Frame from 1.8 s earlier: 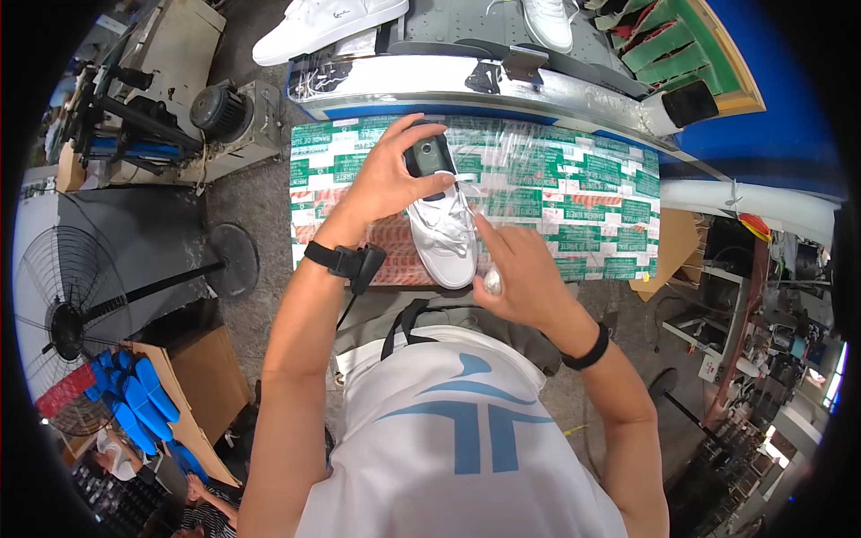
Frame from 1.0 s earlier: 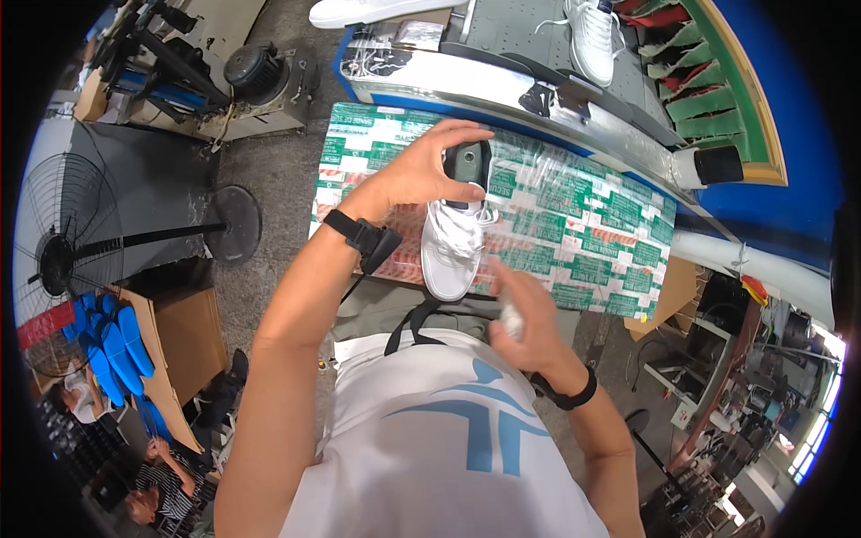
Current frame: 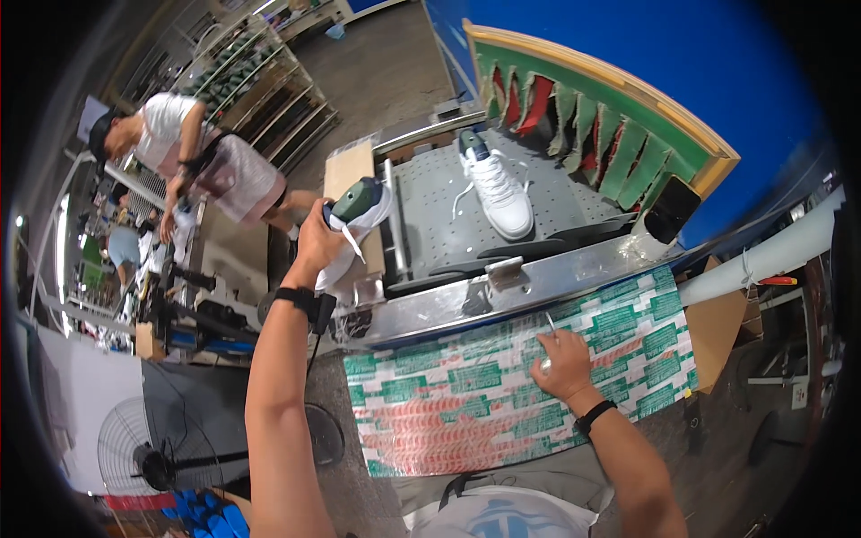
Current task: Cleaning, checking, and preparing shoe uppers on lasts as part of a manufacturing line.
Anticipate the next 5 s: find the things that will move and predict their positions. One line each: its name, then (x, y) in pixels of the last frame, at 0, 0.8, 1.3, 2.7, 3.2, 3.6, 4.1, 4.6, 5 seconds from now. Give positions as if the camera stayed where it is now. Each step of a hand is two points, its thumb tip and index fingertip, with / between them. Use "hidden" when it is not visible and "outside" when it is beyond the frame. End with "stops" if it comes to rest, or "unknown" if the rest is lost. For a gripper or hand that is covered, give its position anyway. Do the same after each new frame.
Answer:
white sneaker on green last: (495, 188) (466, 184) (442, 409) (437, 425) (441, 430) (443, 431) (438, 424) (427, 426) (393, 409)
lace hook tool with white wrapped handle: (548, 358) (540, 364) (546, 346) (466, 488) (532, 491) (493, 464) (466, 475) (483, 436) (502, 405)
left hand: (351, 234)/(330, 208) (456, 172)/(455, 166) (461, 421)/(393, 387) (430, 420)/(409, 372) (440, 412)/(416, 374) (442, 410)/(418, 371) (449, 412)/(422, 369) (396, 426)/(373, 392) (395, 403)/(368, 387)
right hand: (538, 359)/(541, 337) (535, 364)/(538, 345) (538, 350)/(542, 328) (452, 506)/(439, 466) (518, 492)/(499, 451) (487, 471)/(469, 430) (463, 475)/(439, 441) (470, 451)/(462, 409) (498, 411)/(493, 383)

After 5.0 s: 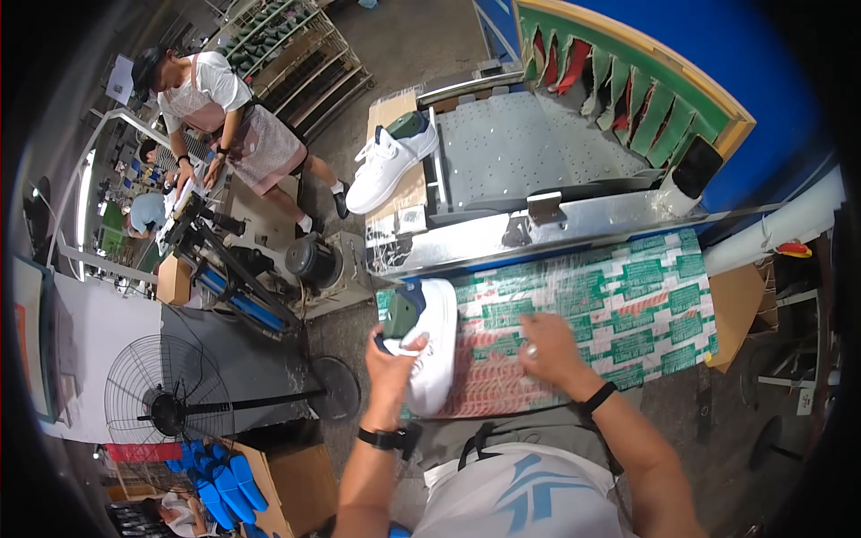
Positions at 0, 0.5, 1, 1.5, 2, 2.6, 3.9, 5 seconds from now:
white sneaker on green last: (424, 339) (392, 187) (378, 207) (378, 207) (378, 207) (378, 207) (378, 207) (395, 187)
lace hook tool with white wrapped handle: (530, 348) (551, 335) (572, 315) (582, 314) (578, 317) (572, 322) stops
left hand: (425, 336)/(398, 320) (384, 225)/(362, 186) (410, 356)/(404, 366) (410, 358)/(406, 369) (414, 344)/(408, 348) outside/(473, 537) (520, 427)/(515, 417) (403, 199)/(373, 166)
right hand: (526, 353)/(523, 323) (544, 334)/(545, 314) (567, 311)/(564, 292) (575, 309)/(572, 291) (568, 283)/(571, 258) (547, 432)/(549, 427) (532, 464)/(529, 459) (516, 442)/(518, 442)

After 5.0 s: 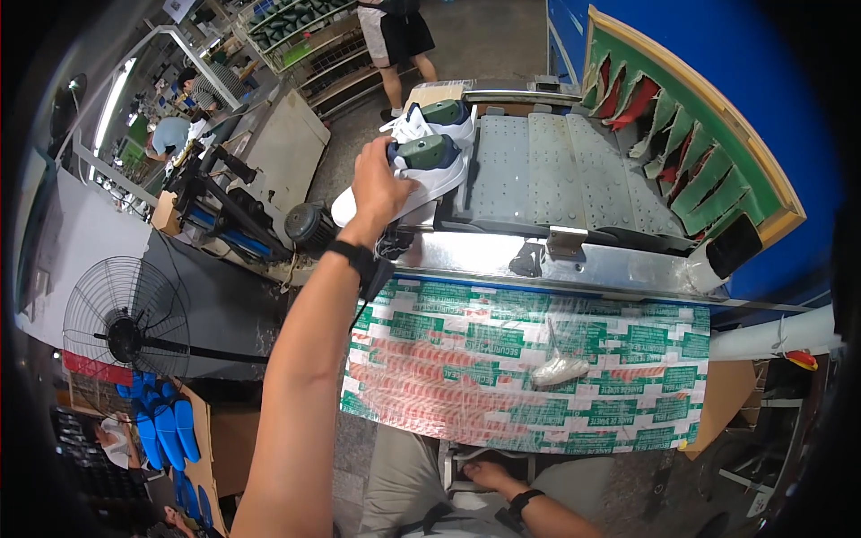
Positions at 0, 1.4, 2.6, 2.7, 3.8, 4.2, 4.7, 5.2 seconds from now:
white sneaker on green last: (410, 175) (397, 219) (393, 201) (393, 201) hidden hidden hidden hidden
left hand: (415, 190)/(394, 146) (363, 182)/(374, 175) (458, 490)/(461, 483) (468, 487)/(470, 479) (493, 457)/(494, 451) (498, 468)/(496, 460) (515, 447)/(516, 441) (510, 458)/(509, 453)
right hand: (463, 471)/(465, 471) (464, 467)/(471, 464) (483, 489)/(486, 492) (482, 487)/(482, 489) (502, 467)/(496, 463) (495, 466)/(495, 463) (530, 444)/(526, 445) (473, 462)/(469, 458)

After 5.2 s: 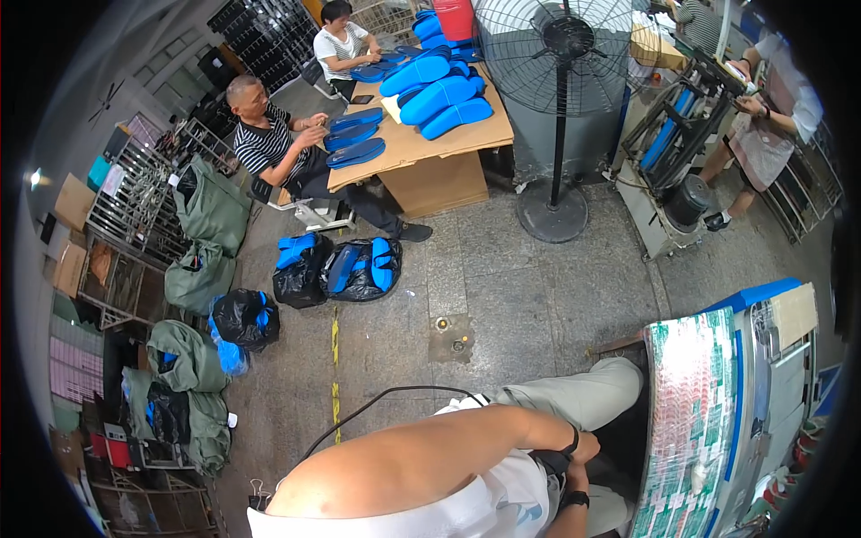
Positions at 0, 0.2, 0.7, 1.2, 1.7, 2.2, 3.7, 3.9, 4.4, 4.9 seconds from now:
white sneaker on green last: hidden hidden hidden (775, 468) (775, 468) (775, 468) (775, 468) (776, 434) (791, 425) (705, 403)
left hand: (576, 460)/(577, 457) (575, 458)/(574, 454) (573, 453)/(573, 450) (568, 453)/(568, 451) (585, 447)/(585, 452) (662, 370)/(687, 355) (763, 441)/(778, 430) (769, 444)/(776, 422) (795, 424)/(796, 417) (701, 415)/(718, 368)
right hand: (569, 432)/(565, 425) (562, 439)/(560, 430) (558, 450)/(558, 440) (543, 446)/(545, 437) (513, 439)/(512, 431) (501, 446)/(491, 445) (666, 462)/(690, 453) (665, 458)/(689, 448) (659, 459)/(688, 451) (676, 466)/(697, 457)

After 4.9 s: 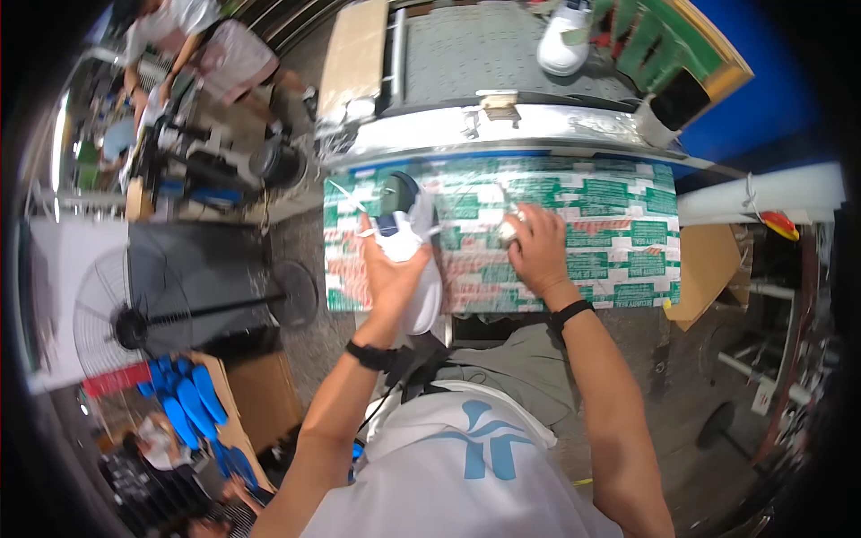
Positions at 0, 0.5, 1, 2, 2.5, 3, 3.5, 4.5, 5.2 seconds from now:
white sneaker on green last: (409, 249) (431, 261) (429, 253) (431, 269) (432, 269) (430, 266) (429, 256) (425, 266) (411, 265)
lace hook tool with white wrapped handle: (510, 226) (512, 315) (415, 321) (479, 363) (484, 350) (458, 349) (415, 323) (413, 353) (452, 294)
left hand: (430, 245)/(379, 215) (351, 272)/(353, 264) (432, 233)/(427, 187) (436, 235)/(422, 191) (437, 235)/(423, 191) (436, 234)/(421, 189) (444, 235)/(425, 188) (441, 240)/(424, 192) (376, 246)/(362, 218)
right hand: (514, 244)/(506, 217) (506, 295)/(504, 283) (423, 315)/(419, 263) (479, 361)/(478, 301) (480, 346)/(481, 290) (459, 343)/(458, 287) (418, 322)/(425, 270) (421, 350)/(421, 296) (443, 310)/(451, 262)

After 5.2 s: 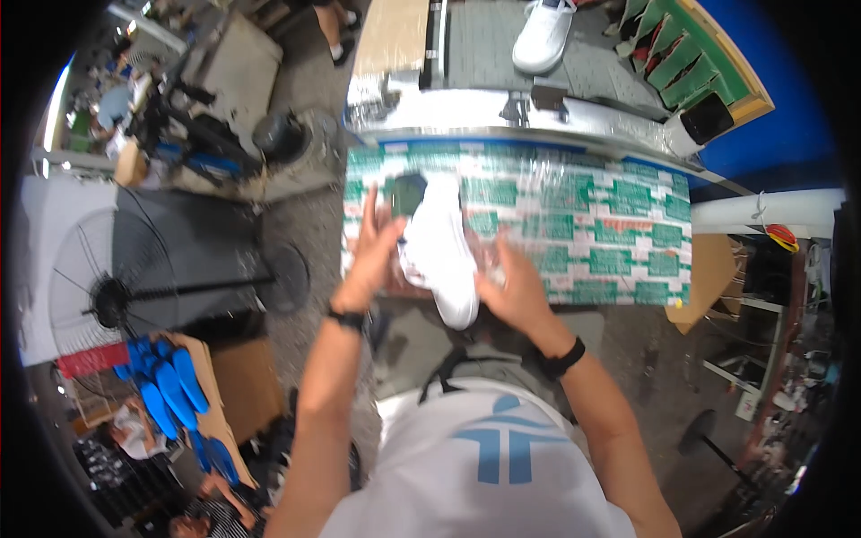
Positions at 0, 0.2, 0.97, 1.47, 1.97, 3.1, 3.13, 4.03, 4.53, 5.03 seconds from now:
white sneaker on green last: (436, 245) (404, 244) (376, 31) (376, 31) (376, 31) hidden hidden hidden hidden hidden
white sneaker on green last: (543, 35) (543, 35) (543, 35) (521, 24) (444, 222) (460, 245) (461, 245) (461, 248) stops
lace hook tool with white wrapped handle: (492, 273) (460, 295) (558, 237) (547, 240) (559, 222) (412, 317) (408, 335) (486, 297) (466, 313) (479, 325)
left hand: (401, 221)/(382, 193) (394, 239)/(392, 232) (440, 26)/outside (534, 24)/(523, 18) (461, 231)/(395, 177) (459, 212)/(459, 169) (460, 212)/(461, 169) (470, 217)/(460, 168) stops
right hand: (471, 292)/(483, 242) (450, 296)/(456, 253) (545, 234)/(558, 214) (535, 239)/(552, 228) (545, 225)/(559, 214) (402, 327)/(409, 273) (394, 341)/(395, 289) (472, 301)/(484, 244) (448, 314)/(458, 254) (460, 331)/(468, 271)

